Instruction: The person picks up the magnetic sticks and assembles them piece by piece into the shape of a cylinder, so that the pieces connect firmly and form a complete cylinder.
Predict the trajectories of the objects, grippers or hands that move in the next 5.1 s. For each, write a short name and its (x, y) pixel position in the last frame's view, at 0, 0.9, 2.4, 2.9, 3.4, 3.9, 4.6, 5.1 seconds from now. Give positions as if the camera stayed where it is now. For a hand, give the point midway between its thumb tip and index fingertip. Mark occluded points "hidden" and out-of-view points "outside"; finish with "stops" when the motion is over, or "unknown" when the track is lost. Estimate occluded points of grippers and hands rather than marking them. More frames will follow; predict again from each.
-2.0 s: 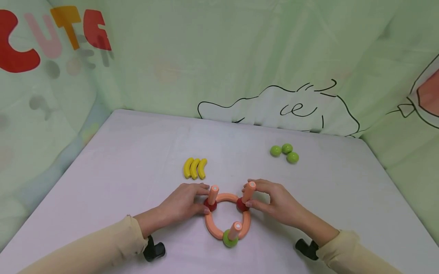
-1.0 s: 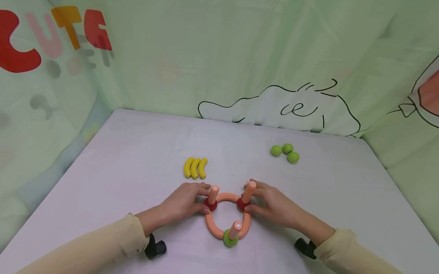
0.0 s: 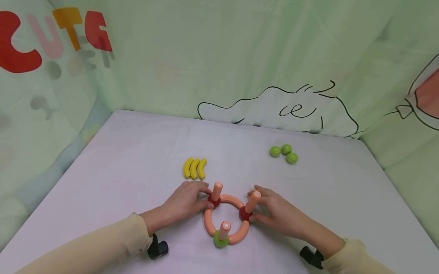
right hand: (256, 215) (256, 219) (256, 212) (271, 183) (304, 153) (303, 159) (299, 166) (302, 168)

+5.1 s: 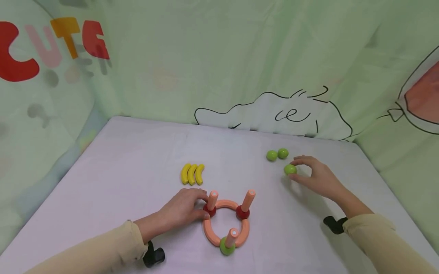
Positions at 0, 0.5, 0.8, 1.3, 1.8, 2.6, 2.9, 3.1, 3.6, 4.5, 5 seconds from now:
green magnetic ball: (290, 170) (263, 200) (241, 224) (237, 227) (238, 228) (238, 228) (238, 229) (238, 229) (238, 229) (230, 228) (222, 228)
right hand: (298, 171) (272, 202) (250, 225) (246, 229) (245, 232) (245, 232) (252, 211) (262, 191) (255, 207) (256, 216) (257, 225)

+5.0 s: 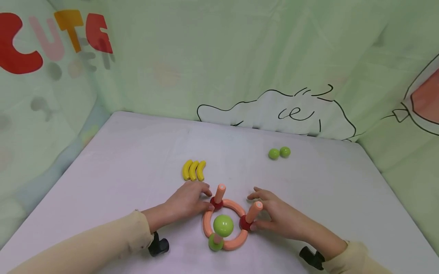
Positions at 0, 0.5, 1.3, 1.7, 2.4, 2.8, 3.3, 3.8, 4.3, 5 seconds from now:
green magnetic ball: (223, 225) (223, 225) (217, 218) stops
green magnetic ball: (285, 152) (285, 152) (285, 152) (285, 152) (285, 152) (286, 152) (288, 154) (293, 160) (300, 161) (271, 203)
left hand: (222, 203) (220, 214) stops
right hand: (259, 223) (260, 226) (258, 222) (258, 231) (296, 153) (296, 152) (297, 155) (302, 160) (308, 163) (279, 207)

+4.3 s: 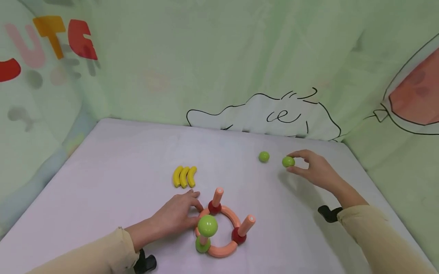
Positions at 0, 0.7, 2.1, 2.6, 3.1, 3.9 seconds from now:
green magnetic ball: (288, 162) (261, 206) (251, 215) stops
right hand: (296, 164) (268, 209) (257, 218) (257, 218) (255, 183) unknown

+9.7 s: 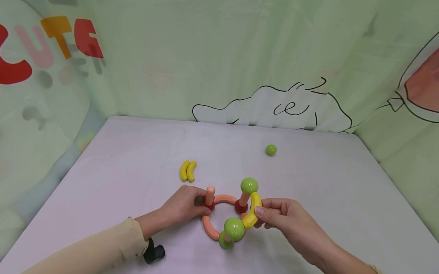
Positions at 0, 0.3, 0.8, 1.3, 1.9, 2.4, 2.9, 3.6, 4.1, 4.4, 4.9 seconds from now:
green magnetic ball: (234, 229) (234, 229) (234, 229) (234, 229) (234, 229) (233, 229) (225, 227) (219, 230) (205, 214) (204, 214) (205, 210)
green magnetic ball: (249, 186) (249, 186) (249, 186) (249, 186) (249, 186) (249, 187) (252, 192) (254, 200) (252, 215) (252, 218) (252, 220)
yellow curved magnetic stick: (254, 212) (253, 212) (253, 213) (253, 213) (254, 212) (254, 212) (251, 218) (247, 226) (230, 229) stops
left hand: (221, 211) (221, 211) (220, 211) (221, 211) (221, 211) (221, 210) (224, 204) (217, 216) (223, 207) (224, 210) (211, 215)
right hand: (262, 209) (262, 210) (262, 212) (261, 212) (266, 195) (252, 210) unknown

